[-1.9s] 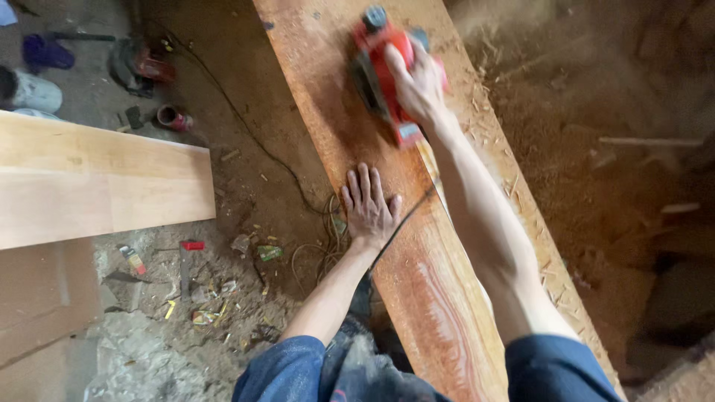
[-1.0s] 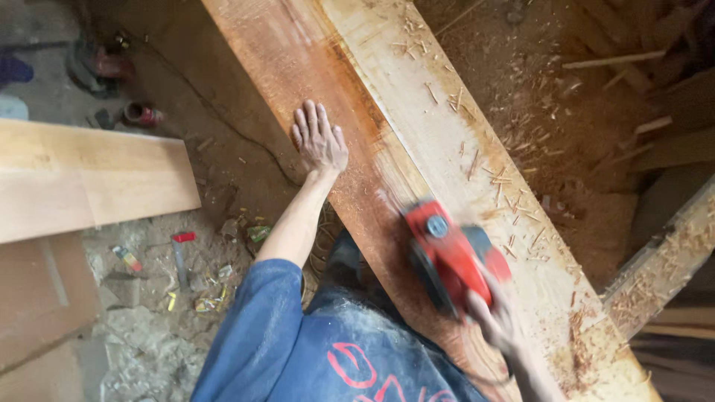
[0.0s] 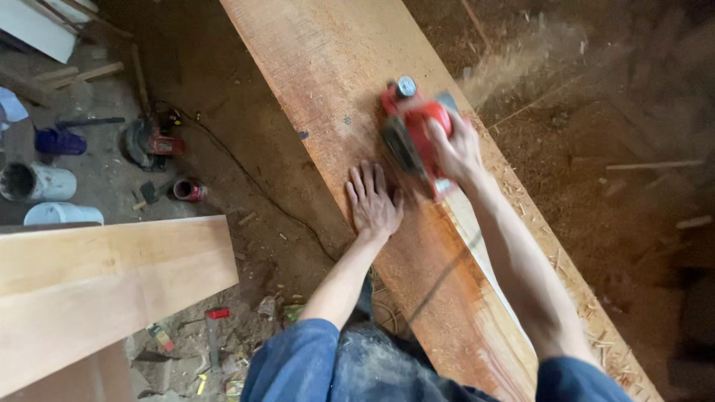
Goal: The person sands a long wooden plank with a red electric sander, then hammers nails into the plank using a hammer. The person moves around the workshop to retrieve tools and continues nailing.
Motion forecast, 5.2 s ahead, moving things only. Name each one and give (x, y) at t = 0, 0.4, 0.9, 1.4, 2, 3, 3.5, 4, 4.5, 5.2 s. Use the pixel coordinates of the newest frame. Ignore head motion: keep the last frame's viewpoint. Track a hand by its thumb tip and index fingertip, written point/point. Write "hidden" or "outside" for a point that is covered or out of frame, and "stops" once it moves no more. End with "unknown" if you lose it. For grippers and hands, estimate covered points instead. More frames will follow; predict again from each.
red electric sander (planer): (422, 136) (438, 142) (549, 318) (488, 176) (498, 179) (444, 136) (446, 237) (429, 247) (319, 88) (435, 293)
left hand: (400, 191)/(375, 164) (398, 190)/(374, 163) (394, 187)/(371, 160) (400, 189)/(374, 163) (398, 186)/(373, 159) (401, 193)/(377, 162) (366, 183)/(356, 165) (340, 195)/(335, 184) (341, 197)/(342, 190) (321, 189)/(328, 184)
right hand: (430, 125)/(436, 108) (445, 131)/(453, 112) (572, 349)/(576, 319) (501, 179)/(500, 158) (510, 179)/(510, 155) (454, 124)/(450, 118) (462, 241)/(450, 228) (442, 257)/(438, 243) (311, 66)/(323, 50) (447, 317)/(449, 284)

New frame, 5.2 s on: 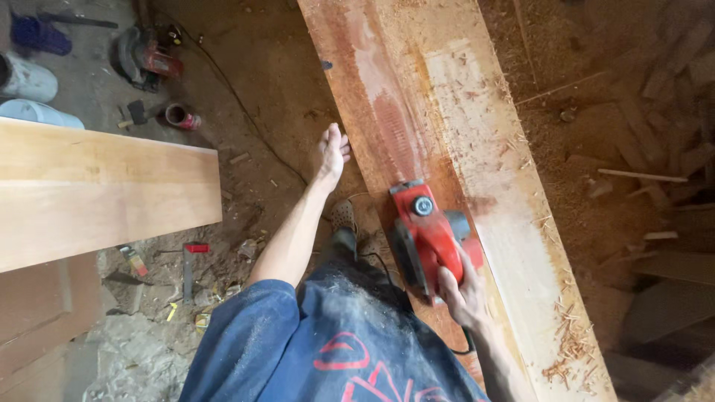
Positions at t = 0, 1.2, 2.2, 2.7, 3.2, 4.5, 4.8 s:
red electric sander (planer): (433, 242) (410, 83) outside (496, 193) (488, 122) (527, 241) (516, 128)
left hand: (332, 126)/(337, 126) (350, 85)/(344, 72) (388, 91)/(367, 64) (392, 95)/(364, 59) (407, 90)/(375, 55) stops
right hand: (442, 265)/(448, 237) (411, 87)/(427, 65) outside (496, 217)/(512, 194) (492, 137)/(509, 116) (534, 271)/(554, 248) (519, 145)/(535, 126)

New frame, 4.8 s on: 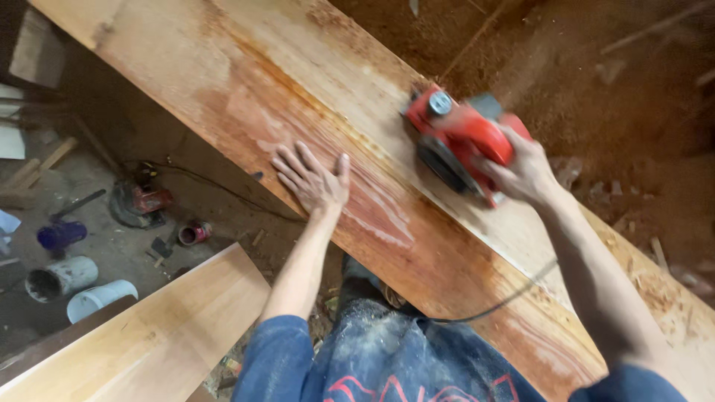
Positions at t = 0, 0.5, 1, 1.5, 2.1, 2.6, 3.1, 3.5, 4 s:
red electric sander (planer): (466, 143) (287, 13) (424, 190) (417, 198) (161, 33) (169, 66) (363, 217) (246, 129) (171, 77)
left hand: (343, 155)/(294, 142) (346, 157)/(298, 143) (330, 154)/(296, 139) (332, 154)/(300, 140) (231, 120)/(210, 109) (217, 135)/(206, 119) (225, 134)/(220, 125) (211, 134)/(214, 127) (214, 143)/(224, 137)
right hand: (477, 161)/(484, 128) (272, 14)/outside (438, 216)/(437, 186) (432, 223)/(433, 197) (163, 34)/(164, 15) (163, 63)/(164, 44) (378, 247)/(377, 213) (245, 139)/(252, 112) (142, 61)/(156, 37)

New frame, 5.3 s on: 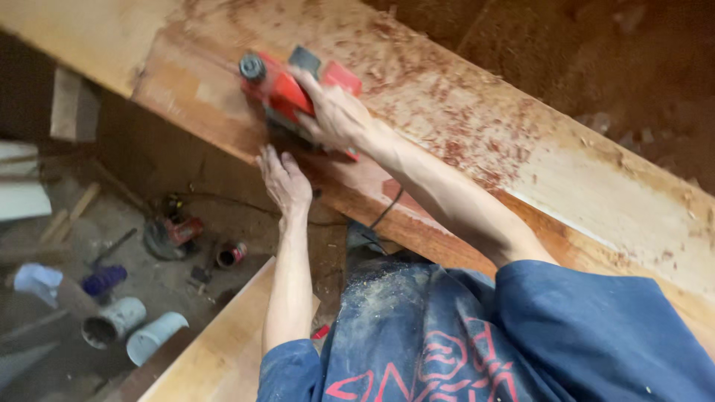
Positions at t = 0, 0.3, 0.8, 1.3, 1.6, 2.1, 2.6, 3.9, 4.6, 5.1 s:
red electric sander (planer): (297, 103) (462, 175) (439, 140) outside outside (377, 77) (434, 93) (366, 130) (201, 53) (103, 8)
left hand: (285, 155)/(269, 145) (320, 148)/(279, 137) (299, 123)/(257, 110) (229, 66)/(185, 56) (223, 61)/(182, 51) (245, 61)/(201, 48) (252, 59)/(206, 49) (241, 71)/(211, 57) (213, 93)/(179, 84) (177, 110)/(144, 111)
right hand: (300, 114)/(289, 63) (480, 209)/(481, 166) (454, 163)/(456, 123) outside outside (394, 97)/(395, 56) (449, 113)/(455, 89) (389, 157)/(380, 125) (210, 59)/(203, 38) outside

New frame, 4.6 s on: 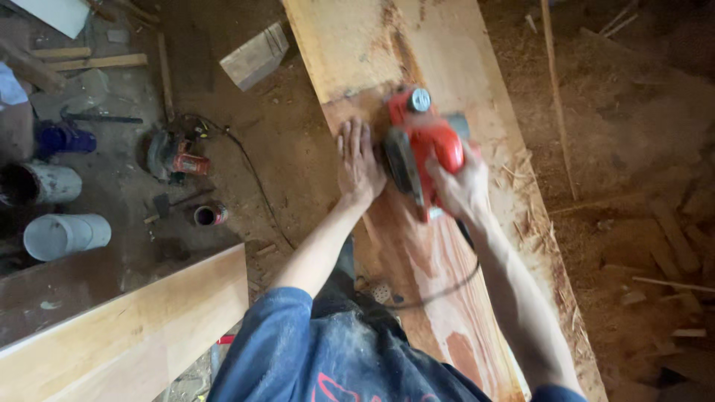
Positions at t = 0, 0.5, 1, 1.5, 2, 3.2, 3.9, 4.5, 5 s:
red electric sander (planer): (428, 151) (385, 51) (444, 283) (382, 137) (372, 130) (424, 167) (496, 259) (427, 33) (445, 188)
left hand: (380, 153)/(363, 125) (347, 146)/(326, 128) (339, 145)/(330, 133) (338, 156)/(329, 137) (325, 143)/(322, 132) (360, 143)/(353, 126) (405, 171)/(384, 137) (404, 173)/(387, 144) (384, 157)/(371, 135)
right hand: (432, 164)/(439, 143) (390, 15)/(398, 22) (458, 316)/(459, 285) (389, 137)/(398, 115) (373, 128)/(380, 106) (421, 183)/(442, 150) (494, 285)/(514, 257) outside (468, 194)/(458, 179)

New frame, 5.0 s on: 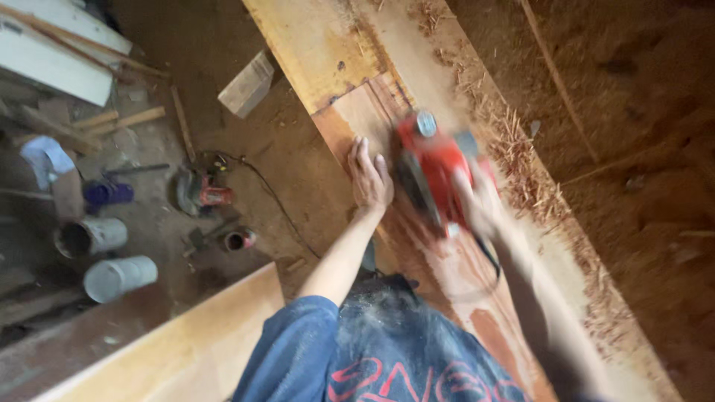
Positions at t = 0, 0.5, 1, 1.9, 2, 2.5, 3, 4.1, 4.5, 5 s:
red electric sander (planer): (438, 173) (456, 233) (348, 61) (465, 246) (477, 262) (500, 255) (504, 252) (522, 270) stops
left hand: (378, 156)/(362, 138) (350, 167)/(345, 155) (342, 168)/(341, 159) (388, 166)/(392, 159) (417, 183)/(417, 173) (430, 223)/(429, 195) (434, 230)/(430, 202) (269, 107)/(254, 86) (265, 106)/(245, 70) (263, 110)/(244, 78)
right hand: (459, 174)/(449, 162) (471, 251)/(460, 244) (327, 27)/(334, 26) (487, 255)/(477, 245) (509, 279)/(497, 273) (532, 300)/(530, 290) (535, 288)/(570, 270) (323, 157)/(331, 126) (332, 136)/(340, 104) (335, 139)/(339, 107)

